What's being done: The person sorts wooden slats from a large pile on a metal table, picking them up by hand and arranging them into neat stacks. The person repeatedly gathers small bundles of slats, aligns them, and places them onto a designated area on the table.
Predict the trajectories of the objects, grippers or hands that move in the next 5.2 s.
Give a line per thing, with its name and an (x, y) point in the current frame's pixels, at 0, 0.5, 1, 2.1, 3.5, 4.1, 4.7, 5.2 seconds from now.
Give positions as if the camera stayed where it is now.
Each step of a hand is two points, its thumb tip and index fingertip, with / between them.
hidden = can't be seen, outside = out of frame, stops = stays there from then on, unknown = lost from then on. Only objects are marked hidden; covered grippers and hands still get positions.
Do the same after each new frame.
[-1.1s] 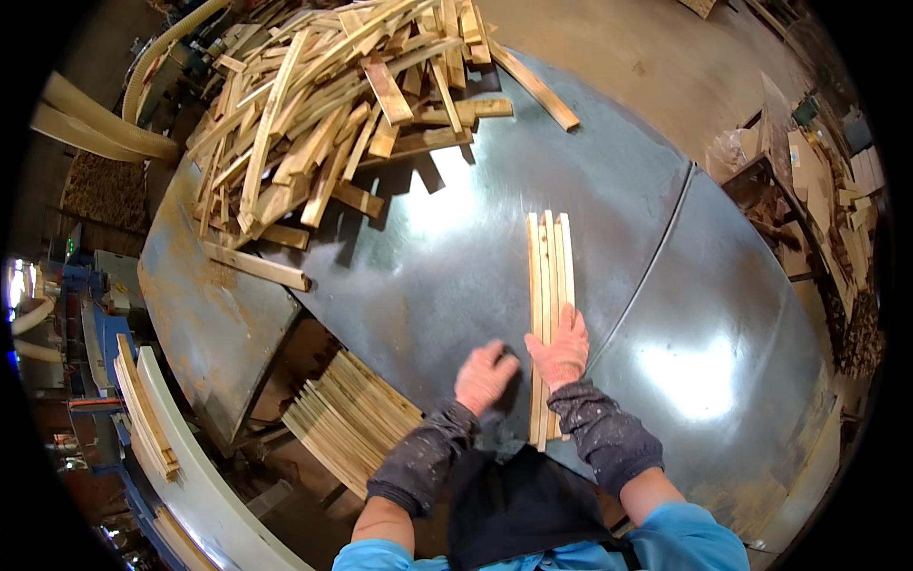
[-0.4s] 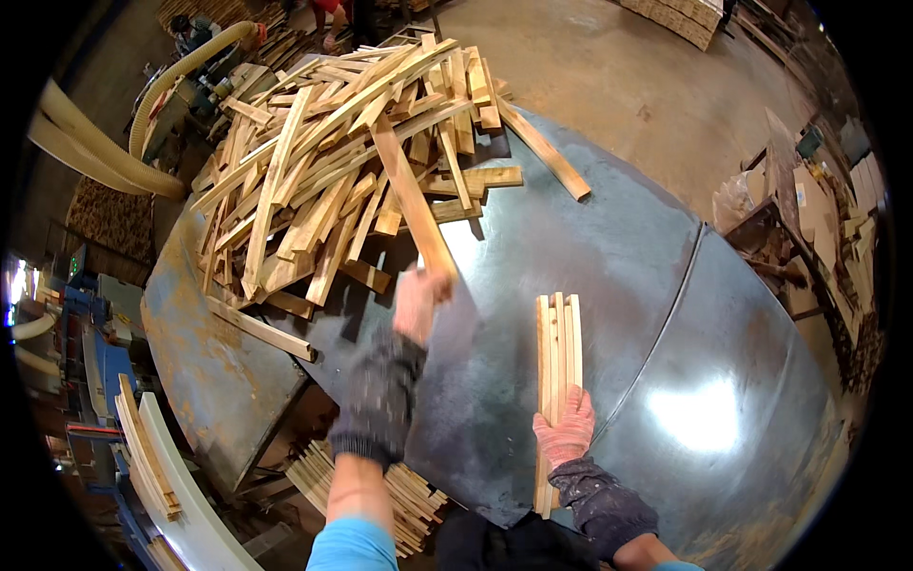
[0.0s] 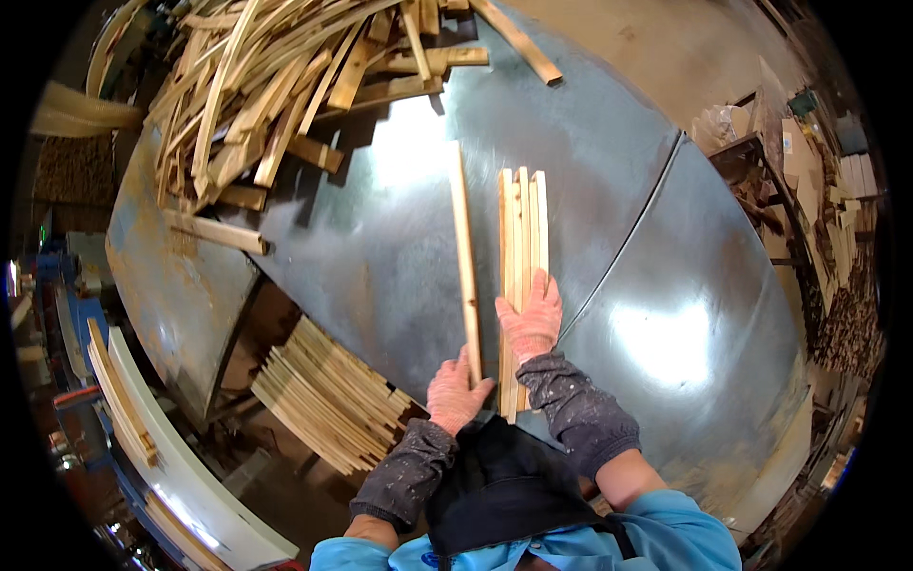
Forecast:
long pale wooden slat: (465, 261) (497, 267) stops
brownish wooden slat: hidden hidden (299, 100) (445, 277) (325, 398) hidden hidden hidden
flat tan wooden slat: hidden hidden hidden (345, 41) (345, 41) (353, 112) (334, 214) (428, 341)
wide tan wooden slat: hidden hidden hidden (352, 98) (352, 98) (352, 98) (376, 236) (460, 332)
left hand: (488, 382)/(464, 346) (446, 310)/(423, 284) (319, 124)/(313, 120) (478, 378)/(452, 351) (367, 423)/(351, 429) (391, 127)/(376, 120) (380, 275)/(386, 254) (439, 355)/(455, 340)
right hand: (501, 304)/(544, 271) (496, 303)/(540, 264) (497, 311)/(540, 275) (491, 298)/(534, 262) (508, 299)/(549, 263) (500, 309)/(542, 275) (496, 302)/(537, 268) (447, 349)/(443, 332)

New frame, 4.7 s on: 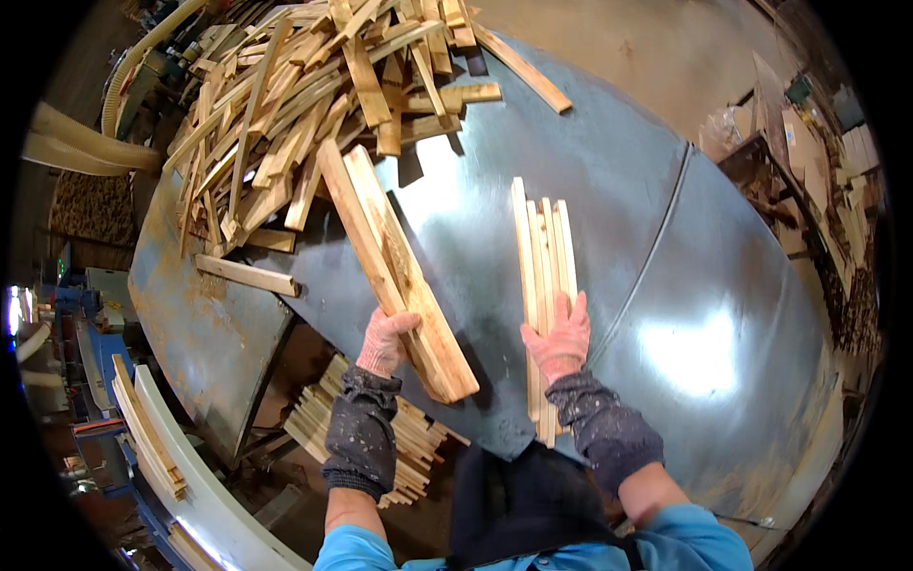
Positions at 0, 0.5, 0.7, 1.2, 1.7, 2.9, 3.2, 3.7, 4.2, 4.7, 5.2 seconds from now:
bundle of pale wooden slats: (549, 314) (549, 314) (549, 314) (549, 314) (550, 324) hidden outside outside outside (218, 565) outside
flat tan wooden slat: (371, 257) (470, 372) (487, 391) (525, 331) (521, 324) hidden hidden hidden hidden hidden hidden
wide tan wooden slat: (409, 276) (497, 361) (528, 345) (591, 321) (580, 320) hidden hidden hidden hidden hidden hidden
left hand: (415, 312)/(419, 292) (477, 385)/(491, 370) (479, 378)/(490, 373) (527, 343)/(505, 319) (510, 331)/(504, 311) outside outside outside outside/(242, 568) (230, 563)/(217, 553) outside/(219, 564)
right hand: (527, 331)/(564, 294) (485, 379)/(479, 363) (523, 382)/(516, 363) (584, 359)/(594, 336) (585, 308)/(583, 305) outside outside outside (280, 566)/(253, 560) (237, 550)/(217, 541) (213, 558)/(210, 542)

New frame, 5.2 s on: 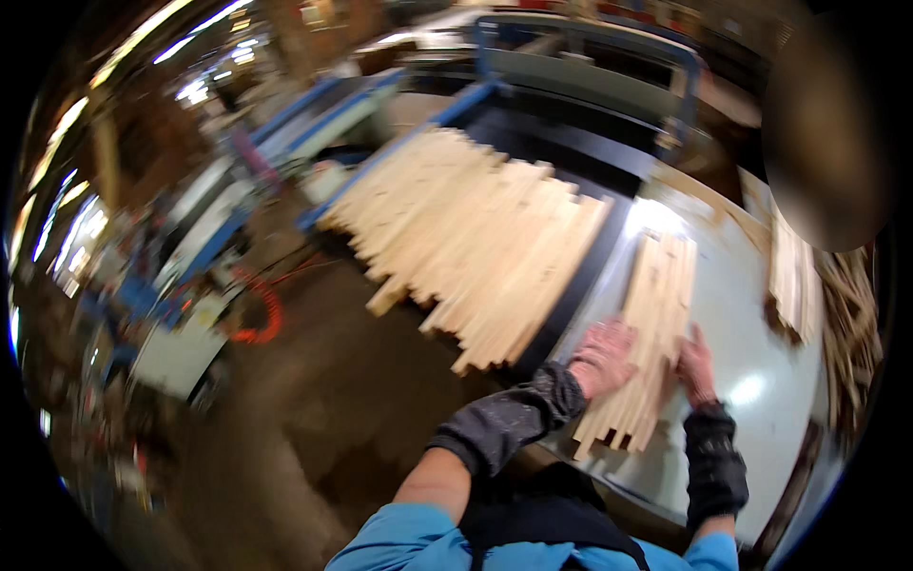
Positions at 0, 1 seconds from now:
bundle of pale wooden slats: (645, 340) (584, 312)
left hand: (628, 367)/(625, 327) (559, 330)/(569, 302)
right hand: (676, 338)/(678, 327) (587, 289)/(631, 270)

